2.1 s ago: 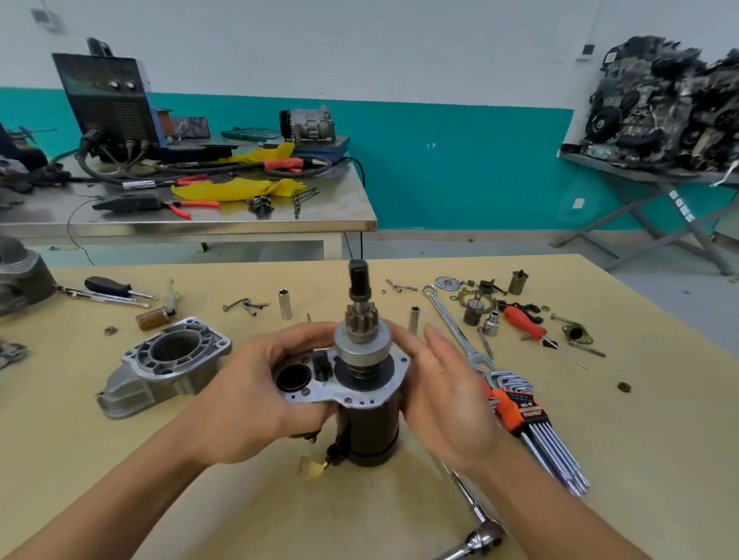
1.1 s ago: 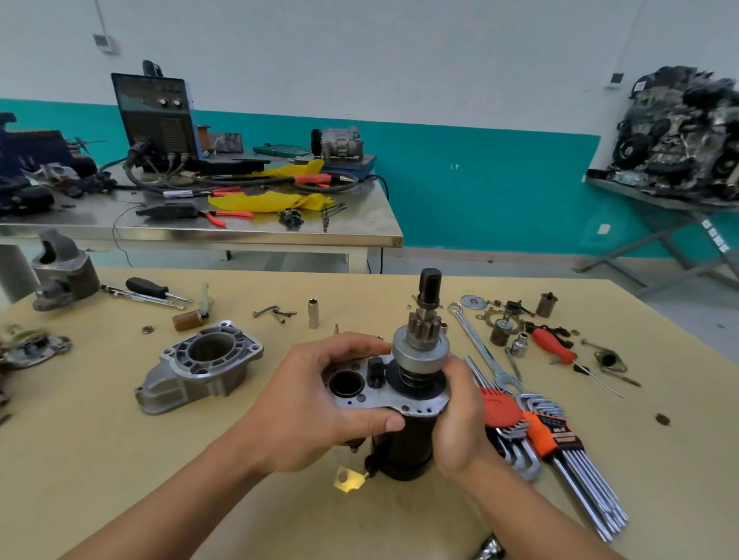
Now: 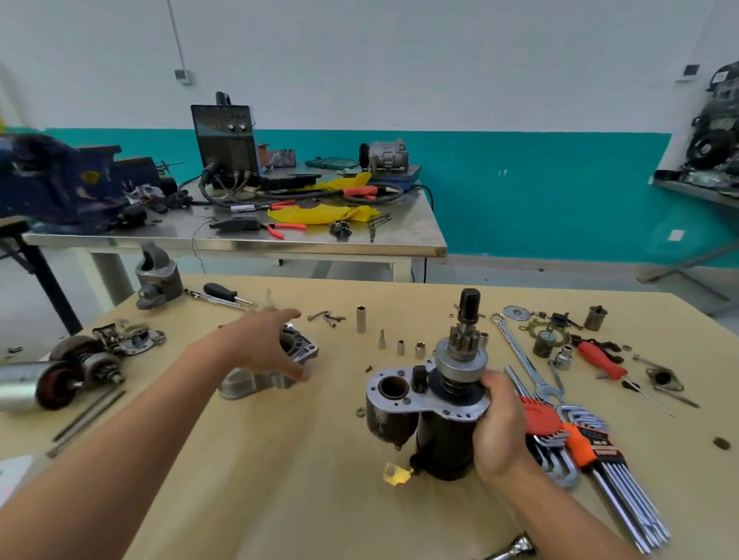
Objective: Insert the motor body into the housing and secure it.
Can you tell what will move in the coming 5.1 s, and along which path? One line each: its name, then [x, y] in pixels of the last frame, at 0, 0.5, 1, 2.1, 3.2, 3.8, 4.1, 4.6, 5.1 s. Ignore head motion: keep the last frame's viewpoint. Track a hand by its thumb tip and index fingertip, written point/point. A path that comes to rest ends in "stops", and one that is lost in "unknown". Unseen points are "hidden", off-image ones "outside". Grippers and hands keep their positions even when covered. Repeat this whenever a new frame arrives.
black starter motor body with pinion shaft: [441, 409] [438, 406] [426, 414] [442, 437] [441, 428] [450, 408] [451, 406] [447, 406] [441, 424]
silver aluminum housing: [273, 367] [296, 315] [448, 311] [448, 362] [448, 365] [497, 320] [544, 299] [502, 313] [463, 360]
left hand: [310, 376]/[298, 310] [303, 276]/[318, 287] [506, 297]/[494, 238] [459, 420]/[455, 315] [379, 343]/[417, 344] [394, 337]/[412, 321] [394, 333]/[411, 320] [399, 338]/[411, 319] [421, 347]/[423, 325]
right hand: [474, 365]/[430, 372] [465, 365]/[421, 372] [462, 352]/[419, 380] [478, 352]/[442, 343] [487, 363]/[450, 343] [507, 352]/[516, 292] [593, 323]/[566, 271] [531, 336]/[531, 280] [463, 393]/[477, 308]

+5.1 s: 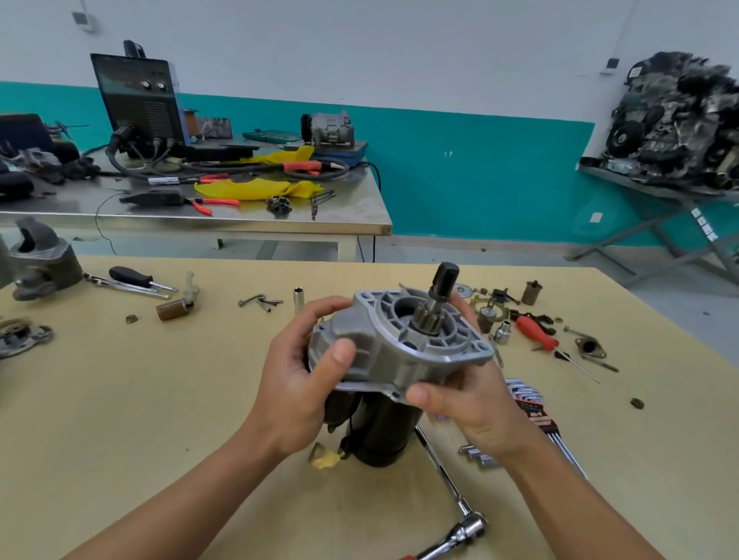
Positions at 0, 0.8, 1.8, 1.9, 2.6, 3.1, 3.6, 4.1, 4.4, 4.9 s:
black starter motor body with pinion shaft: [376, 416] [370, 409] [374, 398] [368, 401] [362, 410] [371, 401] [381, 391] [383, 394] [384, 396] [393, 398]
silver aluminum housing: [402, 343] [371, 342] [359, 281] [327, 223] [190, 340] [197, 342] stops
plastic shift fork with copper plunger: [180, 304] [180, 304] [180, 304] [180, 304] [180, 304] [219, 307] [272, 313] [348, 320] [345, 341] [363, 328]
left hand: [351, 331]/[359, 306] [318, 340]/[334, 336] [331, 280]/[344, 275] [302, 230]/[324, 248] [173, 303]/[172, 341] [218, 296]/[180, 307] [179, 299]/[174, 302] [342, 300]/[311, 345] [340, 308]/[307, 353] [363, 268]/[362, 301]
right hand: [401, 379]/[417, 285] [349, 428]/[347, 391] [341, 415]/[369, 340] [340, 429]/[368, 337] [338, 452]/[360, 350] [348, 446]/[369, 345] [358, 431]/[377, 345] [356, 418]/[375, 344] [358, 413]/[379, 341] [367, 408]/[385, 346]

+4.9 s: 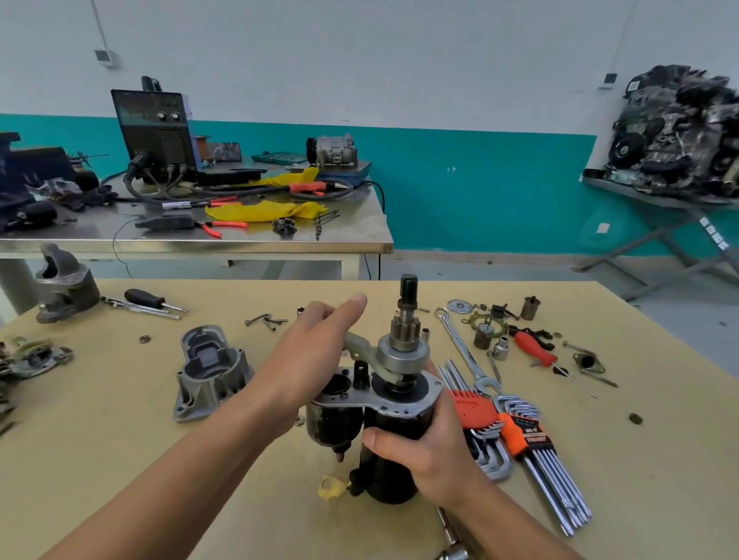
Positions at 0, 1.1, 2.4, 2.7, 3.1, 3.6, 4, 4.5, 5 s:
black starter motor body with pinion shaft: [388, 416] [388, 412] [389, 408] [378, 406] [366, 414] [375, 407] [363, 419] stops
plastic shift fork with copper plunger: [358, 349] [367, 343] [355, 341] [351, 336] [327, 354] [332, 346] [322, 359] [324, 348] [317, 359]
left hand: [357, 292]/[359, 322] [345, 267]/[377, 322] [338, 347]/[361, 345] [340, 322]/[361, 312] [322, 303]/[349, 312] [373, 369]/[368, 324] [374, 389]/[380, 346] [374, 377]/[386, 312] [296, 276]/[366, 300]
right hand: [363, 425]/[380, 365] [359, 416]/[384, 358] [367, 417]/[385, 367] [351, 416]/[380, 356] [342, 421]/[374, 358] [352, 419]/[377, 358] [341, 425]/[365, 361] [347, 425]/[365, 359] [347, 427]/[369, 361]

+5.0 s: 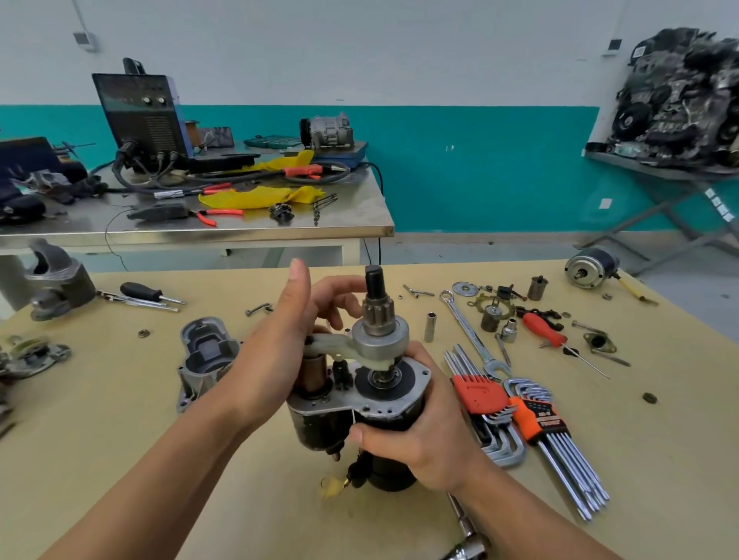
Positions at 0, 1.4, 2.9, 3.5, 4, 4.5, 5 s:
black starter motor body with pinion shaft: [372, 409] [397, 399] [391, 386] [363, 419] [369, 416] [382, 411] [400, 401]
plastic shift fork with copper plunger: [323, 351] [359, 348] [354, 344] [343, 354] [333, 362] [342, 365] [354, 350]
left hand: [298, 264]/[372, 286] [334, 326]/[364, 317] [294, 282]/[291, 285] [331, 371]/[335, 380] [338, 377]/[342, 383] [375, 394]/[372, 340] [382, 357]/[383, 333]
right hand: [357, 418]/[377, 349] [409, 347]/[387, 324] [401, 346]/[394, 322] [350, 374]/[348, 340] [360, 371]/[356, 340] [388, 352]/[371, 330] [399, 360]/[389, 330]

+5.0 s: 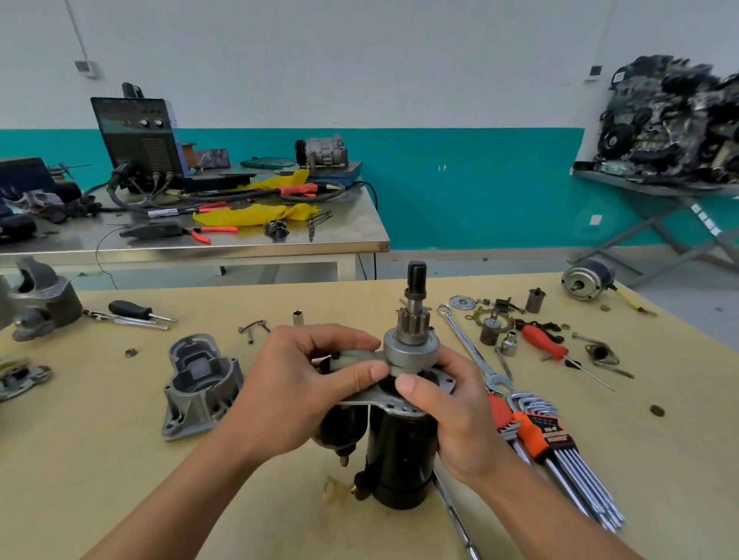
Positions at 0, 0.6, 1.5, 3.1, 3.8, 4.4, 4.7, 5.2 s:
black starter motor body with pinion shaft: [398, 416] [402, 420] [392, 416] [396, 424] [394, 440] [386, 442] [379, 436] [375, 430]
silver aluminum housing: [200, 388] [200, 388] [188, 399] [420, 330] [399, 374] [381, 370] [376, 356] [375, 348]
plastic shift fork with copper plunger: [350, 361] [355, 365] [351, 378] hidden hidden hidden hidden hidden
long steel bolt: [419, 305] [419, 305] [419, 305] [419, 305] [419, 305] [419, 305] [419, 305] [427, 287]
left hand: [380, 368]/[379, 344] [386, 373]/[386, 348] [186, 381]/[181, 390] [404, 406]/[397, 230] [384, 389]/[368, 313] [298, 350]/[345, 339] [303, 346]/[344, 338] [305, 334]/[345, 334]
right hand: [397, 371]/[386, 340] [412, 425]/[389, 345] [368, 445]/[362, 377] [358, 420]/[357, 354] [362, 444]/[357, 363] [373, 479]/[355, 378] [448, 292]/[446, 294] [428, 302]/[414, 309]

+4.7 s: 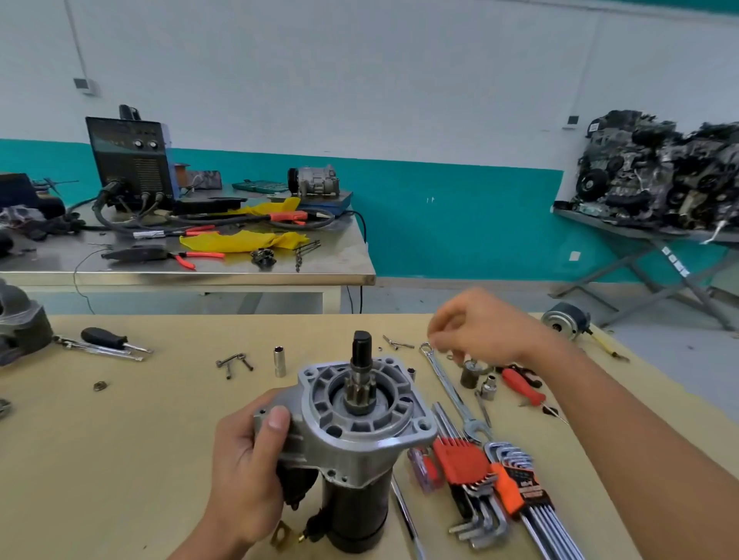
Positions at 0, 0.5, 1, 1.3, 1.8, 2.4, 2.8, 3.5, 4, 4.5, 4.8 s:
black starter motor body with pinion shaft: [353, 499] [349, 496] [349, 500] [353, 503] [352, 510] [354, 511] [354, 514] [354, 515] [358, 512] [355, 517] [353, 522]
silver aluminum housing: [352, 421] [357, 423] [358, 426] [363, 424] [347, 428] [343, 427] [337, 428] [333, 428] [336, 426] [332, 433] [337, 439]
long steel bolt: [403, 345] [412, 326] [420, 309] [403, 420] [357, 443] [367, 445] [357, 462] [349, 478] [353, 473] [345, 482] [352, 485]
left hand: [281, 400]/[322, 391] [282, 392]/[324, 387] [286, 395]/[329, 390] [293, 403]/[333, 403] [306, 408]/[340, 406] [345, 445]/[351, 394] [344, 468]/[351, 416] [347, 483]/[347, 411] [342, 493]/[343, 397] [341, 495]/[318, 361] [295, 437]/[314, 372]
right hand: [429, 340]/[427, 343] [411, 342]/[397, 348] [421, 296]/[421, 289] [419, 403]/[427, 356] [368, 420]/[358, 383] [369, 417]/[360, 398] [364, 430]/[349, 419] [364, 459]/[340, 428] [368, 448]/[346, 436] [372, 446]/[347, 392] [376, 442]/[359, 385]

